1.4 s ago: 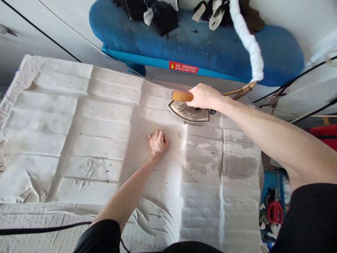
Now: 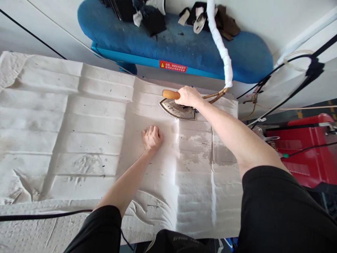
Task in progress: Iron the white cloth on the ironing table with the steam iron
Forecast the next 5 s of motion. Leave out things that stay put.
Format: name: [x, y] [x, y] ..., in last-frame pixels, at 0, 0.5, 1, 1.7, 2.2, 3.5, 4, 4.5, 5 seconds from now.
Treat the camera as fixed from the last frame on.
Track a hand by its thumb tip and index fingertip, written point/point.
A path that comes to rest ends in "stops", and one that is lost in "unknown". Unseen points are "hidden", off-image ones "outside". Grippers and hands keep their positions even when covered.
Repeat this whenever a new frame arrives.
steam iron with wooden handle: [177, 108] [179, 106] [195, 109] [194, 110] [194, 110] [194, 109] [192, 108] [192, 104] [191, 105]
right hand: [177, 101]/[177, 98] [176, 101]/[176, 97] [194, 104]/[193, 101] [190, 105]/[192, 100] [192, 103]/[193, 98] [192, 101]/[194, 97] [192, 102]/[192, 99] [191, 108]/[192, 105] [189, 109]/[185, 103]

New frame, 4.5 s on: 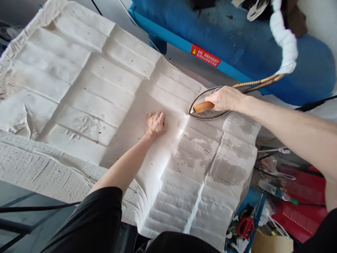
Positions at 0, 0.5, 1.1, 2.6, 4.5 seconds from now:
steam iron with wooden handle: [210, 105] [208, 105] [209, 105] [171, 97] [204, 104]
left hand: [162, 122]/[163, 120] [162, 122]/[163, 121] [162, 122]/[163, 121] [162, 123]/[164, 124] [100, 79]/[113, 80]
right hand: [206, 108]/[209, 105] [204, 108]/[203, 101] [205, 107]/[207, 104] [172, 92]/[181, 90] [208, 99]/[211, 98]

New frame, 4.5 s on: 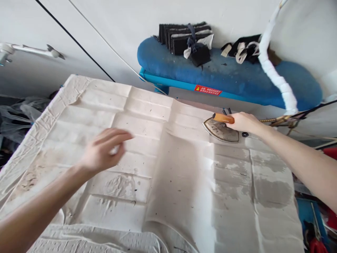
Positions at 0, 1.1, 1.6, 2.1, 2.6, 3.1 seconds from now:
steam iron with wooden handle: [222, 129] [222, 130] [183, 129] stops
left hand: [140, 139]/[149, 135] [81, 169]/[90, 160] unknown
right hand: [227, 124]/[227, 121] [217, 123]/[224, 112] [180, 128]/[179, 110] [178, 129]/[184, 127] stops

